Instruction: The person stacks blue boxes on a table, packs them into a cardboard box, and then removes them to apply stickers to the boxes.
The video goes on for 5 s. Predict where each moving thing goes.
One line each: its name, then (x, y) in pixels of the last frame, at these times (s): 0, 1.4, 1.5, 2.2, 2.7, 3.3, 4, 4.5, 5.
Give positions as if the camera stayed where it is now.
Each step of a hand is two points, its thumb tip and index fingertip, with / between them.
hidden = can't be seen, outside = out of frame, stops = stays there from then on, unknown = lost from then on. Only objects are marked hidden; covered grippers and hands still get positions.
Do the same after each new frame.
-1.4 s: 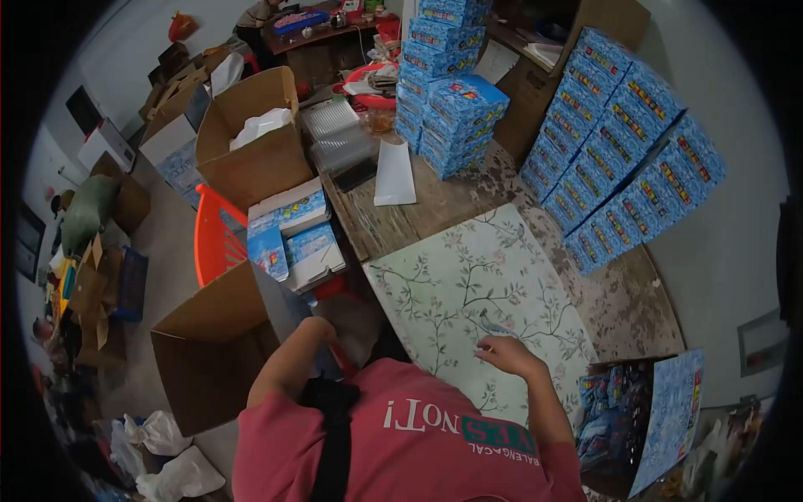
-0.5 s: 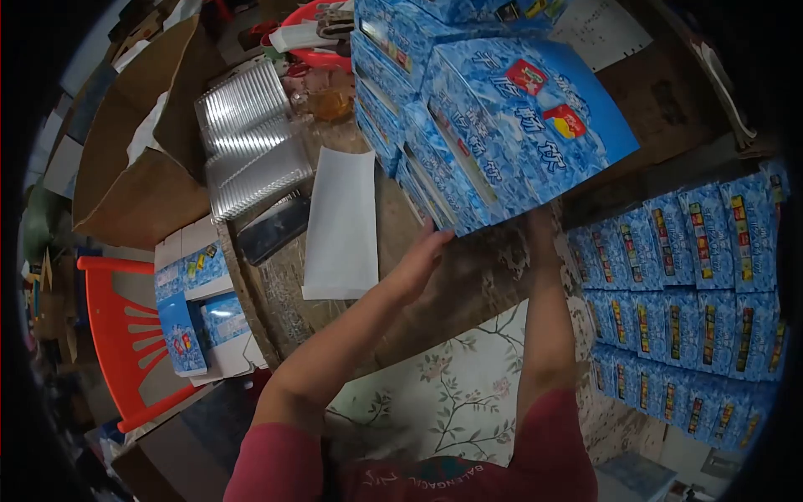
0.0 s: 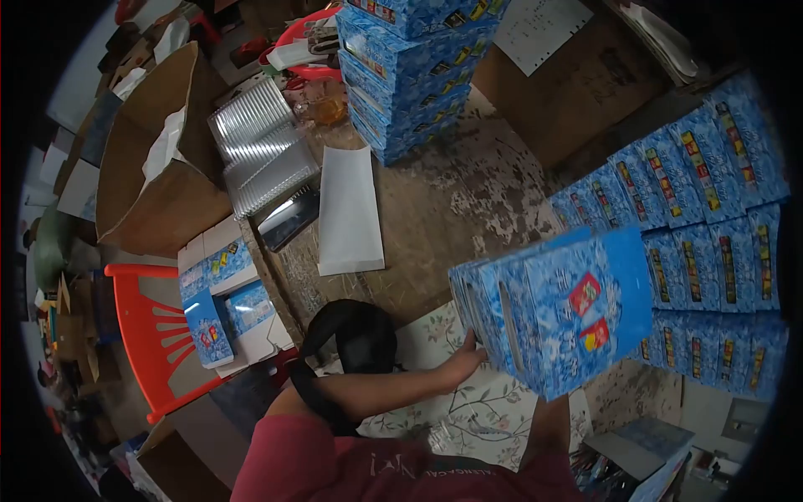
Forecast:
short stack of blue boxes: (552, 311) hidden hidden (551, 408) stops
tall stack of blue boxes: (408, 69) (414, 43) (413, 43) (505, 126) (476, 236) stops
blue printed box: hidden hidden hidden outside (500, 111) (512, 141) (521, 110) (521, 107) (734, 205)
blue printed box: hidden hidden hidden (522, 58) (517, 234) stops
blue printed box: hidden hidden hidden outside (484, 18) (517, 133) stops
left hand: (494, 344)/(483, 321) (372, 119)/(366, 128) (374, 121)/(368, 129) (380, 248)/(388, 251) (411, 10)/(429, 9) (442, 49)/(464, 70) (400, 70)/(412, 81) (425, 123)/(418, 122) unknown
right hand: (552, 304)/(543, 296) (466, 93)/(462, 100) (469, 96)/(460, 100) (533, 227)/(526, 213) (624, 69)/(590, 68) (615, 122)/(591, 113) (606, 159)/(586, 179) (616, 96)/(609, 112) unknown

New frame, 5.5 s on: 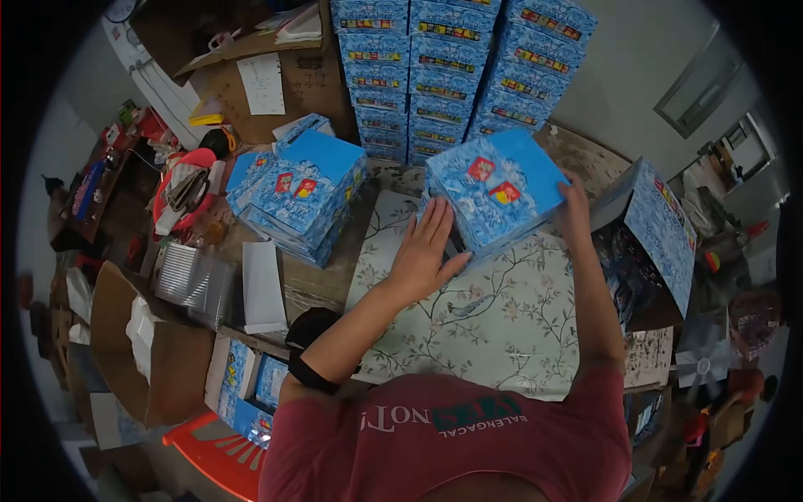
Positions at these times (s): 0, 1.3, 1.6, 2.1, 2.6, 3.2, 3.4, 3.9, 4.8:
tall stack of blue boxes: (301, 207) (301, 207) (301, 207) (316, 206) (379, 250) (355, 234) (350, 226) (346, 217) (351, 235)
blue printed box: (305, 179) (274, 180) (276, 180) (321, 187) (388, 238) (353, 219) (347, 212) (341, 197) (341, 198)
left hand: (468, 262)/(451, 206) (257, 213)/(246, 209) (240, 209)/(247, 201) (263, 231)/(275, 232) (317, 279)/(326, 285) (291, 231)/(310, 234) (291, 221)/(311, 224) (292, 201)/(301, 198) (450, 105)/(437, 91)
right hand: (563, 181)/(556, 171) (288, 110)/(314, 110) (285, 129)/(299, 122) (335, 226)/(329, 231) (400, 265)/(384, 262) (394, 231)/(383, 230) (392, 216)/(379, 216) (386, 200)/(382, 194) (436, 459)/(408, 444)

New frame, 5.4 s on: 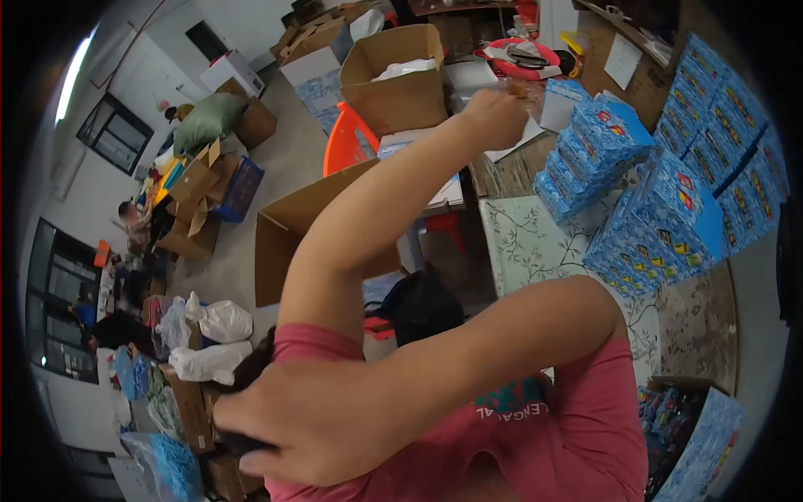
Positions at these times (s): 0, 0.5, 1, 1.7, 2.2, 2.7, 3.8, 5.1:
white sticker sheet: (517, 141) (517, 141) (517, 141) (482, 116) (511, 125) (497, 189) (502, 177) (487, 191)
left hand: (512, 131)/(506, 127) (390, 260)/(383, 252) (433, 239)/(434, 237) (411, 41)/(458, 51) (392, 121)/(425, 80) (473, 134)/(468, 105) (509, 139)/(511, 136) (497, 154)/(496, 158)
right hand: (262, 468)/(256, 438) outside/(228, 495) (445, 148)/(436, 143) (481, 129)/(485, 127) (531, 106)/(517, 95) (537, 157)/(550, 135) (531, 146)/(532, 140) (594, 129)/(602, 131)

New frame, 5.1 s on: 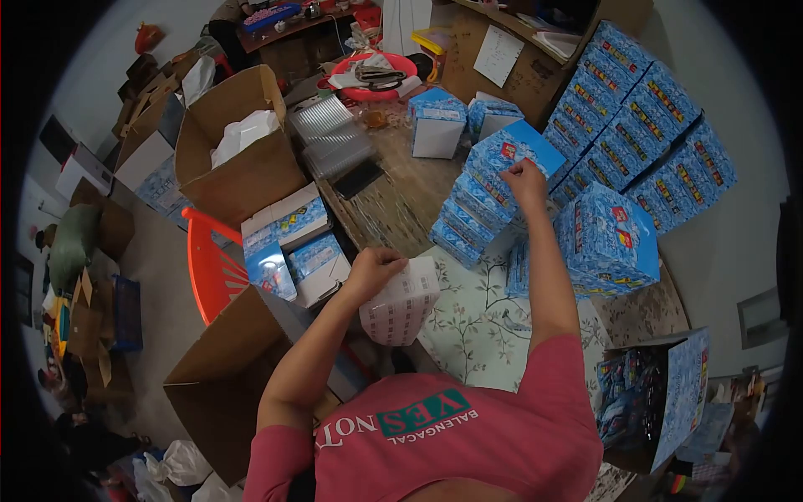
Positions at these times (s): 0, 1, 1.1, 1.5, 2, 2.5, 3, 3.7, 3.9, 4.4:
white sticker sheet: (401, 301) (401, 325) (401, 327) (409, 334) (428, 306) (420, 326) (425, 313) (407, 318) (411, 319) (419, 306)
left hand: (403, 263)/(401, 262) (404, 290)/(401, 286) (403, 292)/(400, 287) (409, 285)/(407, 280) (425, 278)/(423, 271) (416, 287)/(415, 286) (404, 282)/(406, 281) (398, 295)/(399, 295) (401, 295)/(401, 295) (402, 284)/(402, 280)
right hand: (503, 174)/(513, 174) (502, 174)/(508, 171) (503, 175)/(508, 174) (461, 196)/(469, 178) (450, 268)/(448, 262) (440, 287)/(434, 281) (446, 250)/(447, 248) (486, 200)/(490, 197) (487, 197)/(492, 193) (433, 282)/(434, 276)

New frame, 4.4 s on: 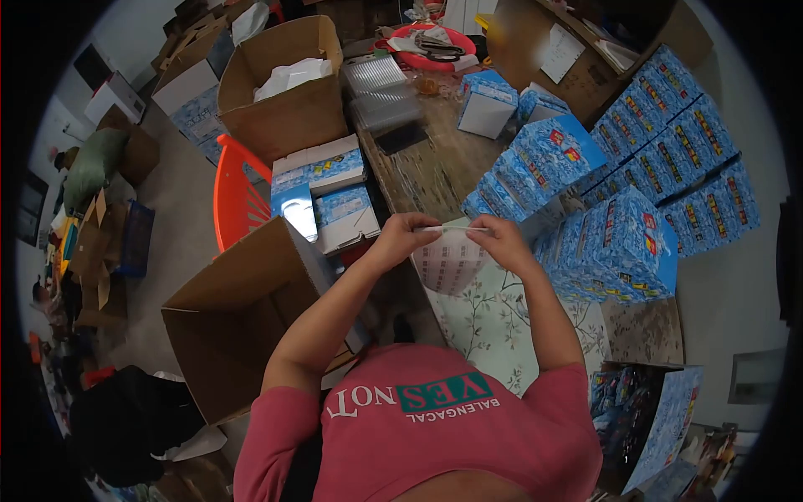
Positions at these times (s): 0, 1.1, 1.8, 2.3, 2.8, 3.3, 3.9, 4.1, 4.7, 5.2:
white sticker sheet: (449, 260) (433, 294) (437, 289) (439, 247) (429, 267) (431, 290) (417, 280) (410, 255) (411, 131) (411, 131)
left hand: (438, 234)/(438, 231) (419, 247)/(418, 247) (412, 244)/(412, 244) (435, 237)/(437, 236) (433, 242)/(435, 238) (420, 249)/(424, 252) (404, 247)/(407, 248) (403, 207)/(406, 209) (408, 208)/(404, 200) (366, 302)/(358, 275)
right hand: (468, 238)/(469, 234) (504, 197)/(509, 197) (476, 198)/(480, 196) (455, 236)/(454, 230) (453, 242)/(455, 235) (445, 250)/(446, 245) (486, 218)/(492, 216) (487, 218)/(493, 217) (486, 221)/(490, 220) (471, 239)/(478, 228)

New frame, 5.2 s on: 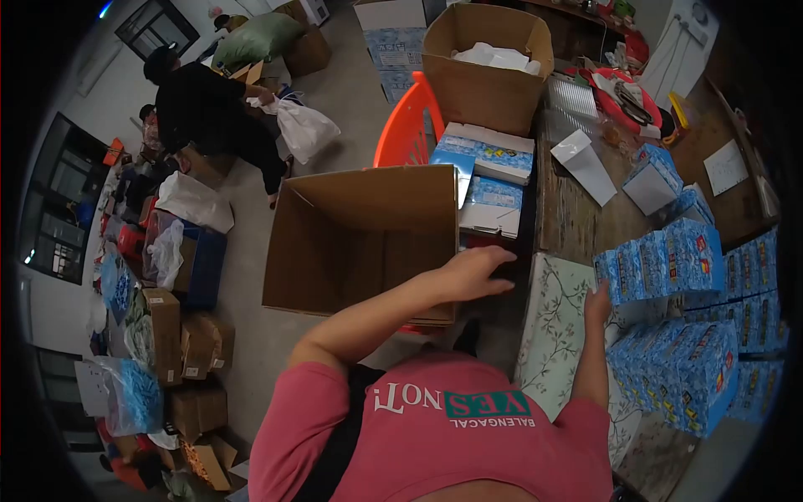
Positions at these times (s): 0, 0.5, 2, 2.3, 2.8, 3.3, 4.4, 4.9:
short stack of blue boxes: (671, 370) (671, 370) (670, 330) (523, 241) (347, 259) (360, 256) (369, 278) (369, 278)
blue printed box: (711, 376) (711, 376) (693, 336) (516, 226) (322, 250) (341, 248) (376, 257) (412, 249)
large open cardboard box: (364, 245) (377, 248) (370, 263) stops
left hand: (507, 284)/(510, 258) (418, 323)/(415, 321) (663, 318)/(654, 320) (377, 214)/(439, 225) (293, 243)/(321, 245) (298, 236)/(326, 243) (355, 257)/(361, 273) (395, 268)/(397, 265)
right hand: (591, 290)/(602, 283) (561, 373)/(563, 373) (673, 359)/(667, 341) (586, 242)/(560, 219) (340, 232)/(335, 233) (382, 236)/(371, 243) (407, 259)/(423, 256) (442, 256)/(448, 240)

